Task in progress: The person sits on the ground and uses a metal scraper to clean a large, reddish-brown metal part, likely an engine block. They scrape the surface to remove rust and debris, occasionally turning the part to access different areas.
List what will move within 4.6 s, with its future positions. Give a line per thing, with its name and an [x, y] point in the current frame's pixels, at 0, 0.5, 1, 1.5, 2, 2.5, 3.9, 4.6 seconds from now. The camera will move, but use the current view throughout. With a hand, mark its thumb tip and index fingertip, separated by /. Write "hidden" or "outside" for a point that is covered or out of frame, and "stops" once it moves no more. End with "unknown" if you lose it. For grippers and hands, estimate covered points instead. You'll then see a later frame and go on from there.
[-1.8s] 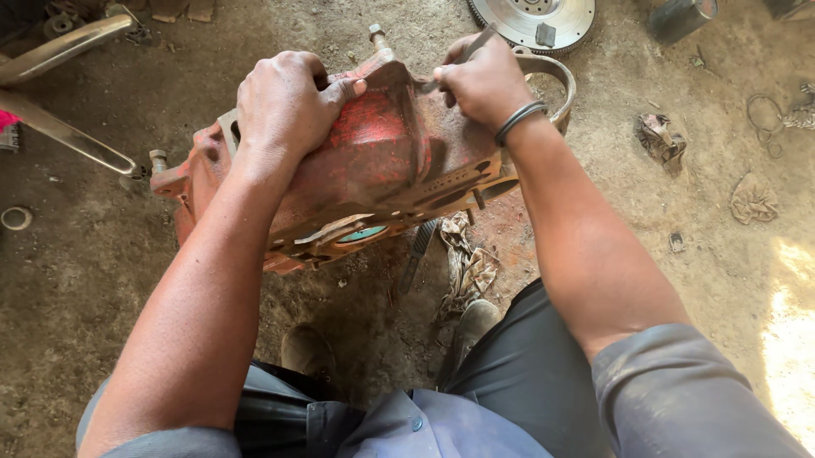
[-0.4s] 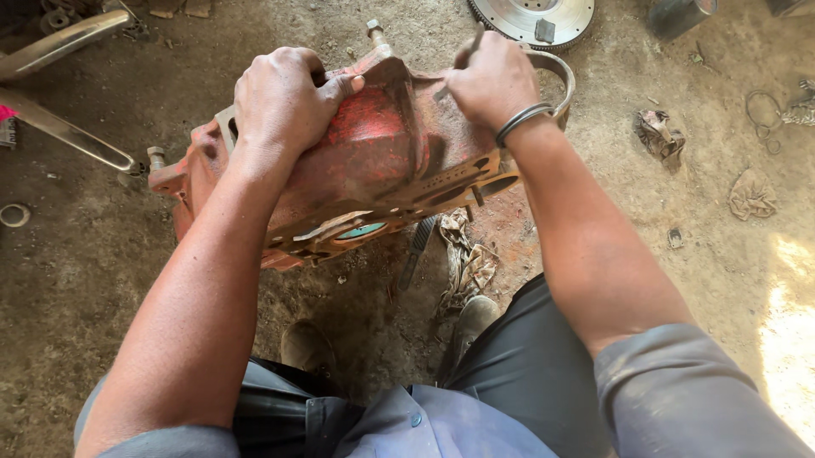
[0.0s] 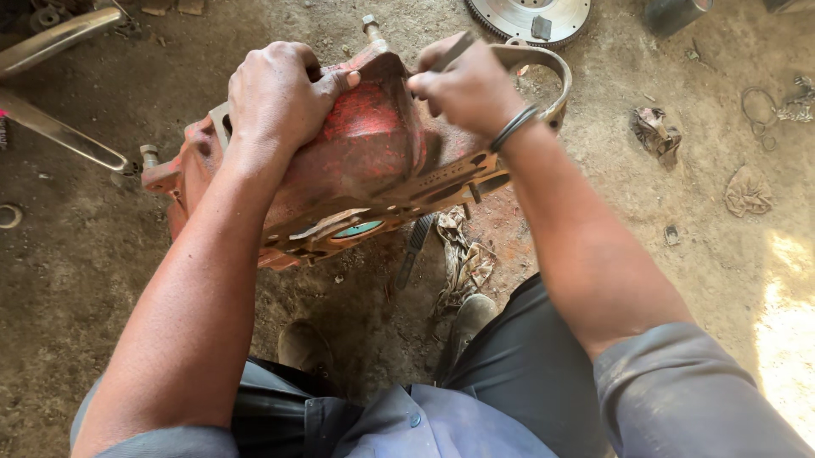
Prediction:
thin flat metal scraper: [444, 60] [467, 58] [479, 50] [497, 58] [487, 73] [526, 57] [453, 81] [527, 57]
right hand: [428, 83]/[429, 86] [443, 81]/[457, 75] [466, 60]/[469, 57] [475, 79]/[482, 81] [473, 88]/[474, 83] [488, 79]/[486, 82] [438, 108]/[434, 110] [492, 61]/[489, 66]

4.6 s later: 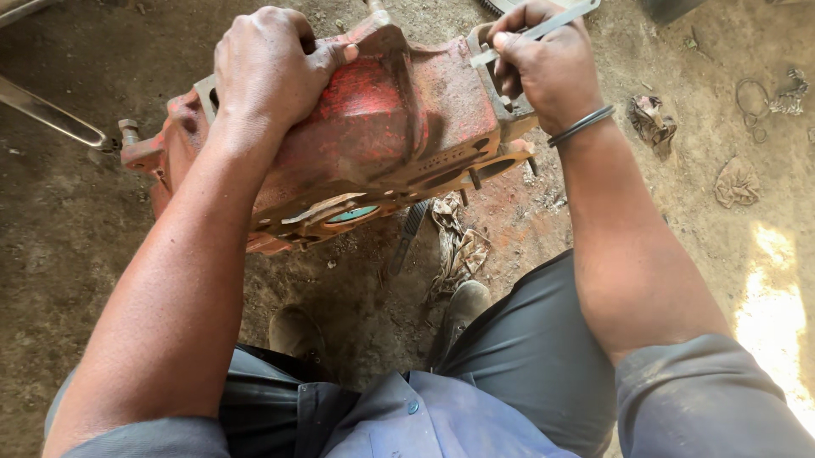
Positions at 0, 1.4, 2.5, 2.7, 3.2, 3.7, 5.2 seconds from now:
thin flat metal scraper: [534, 33] [505, 51] [521, 51] [498, 58] [497, 67] [503, 55] [472, 83]
left hand: [356, 51]/[307, 48] [353, 54]/[302, 50] [348, 55]/[303, 48] [347, 54]/[303, 49] [344, 53]/[302, 49] [339, 55]/[300, 44] [346, 53]/[302, 48]
right hand: [496, 36]/[493, 42] [502, 25]/[504, 30] [522, 37]/[522, 48] [501, 46]/[505, 50] [505, 36]/[506, 44] [495, 41]/[494, 44] [486, 39]/[493, 57]

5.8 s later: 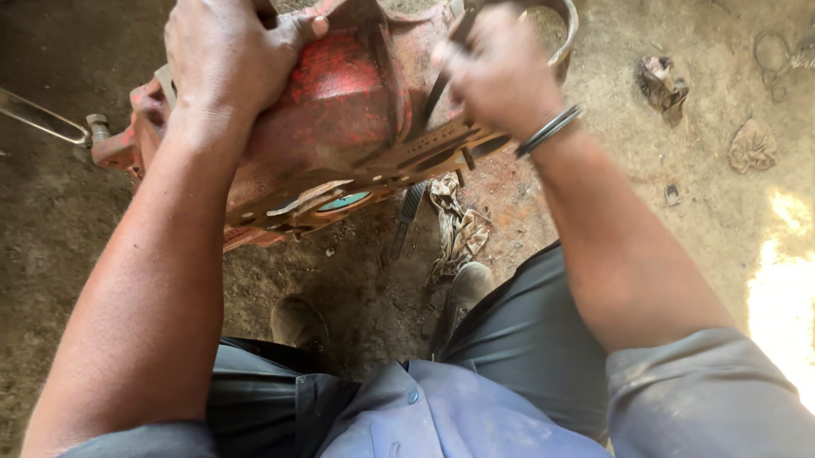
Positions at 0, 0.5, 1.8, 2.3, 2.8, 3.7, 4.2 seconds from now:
large reddish-brown cast metal housing: [334, 117] [331, 111] [338, 102] [344, 99] stops
thin flat metal scraper: [446, 70] [464, 59] [463, 48] [448, 54] [436, 27] [436, 66] [430, 56]
left hand: [313, 20]/[269, 17] [310, 6]/[259, 6] outside outside/[258, 2] [296, 1]/[258, 1] outside/[266, 4] [303, 3]/[268, 1]
right hand: [444, 33]/[456, 52] [445, 63]/[452, 74] [419, 64]/[416, 74] [419, 62]/[426, 59] [410, 42]/[409, 36] [413, 64]/[425, 63] [419, 55]/[418, 58]

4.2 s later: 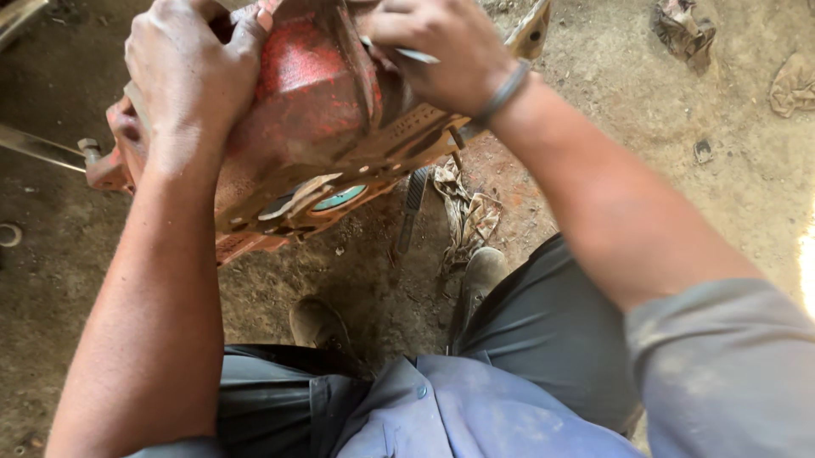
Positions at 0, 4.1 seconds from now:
thin flat metal scraper: [400, 51] [358, 4]
right hand: [388, 52]/[388, 55] outside

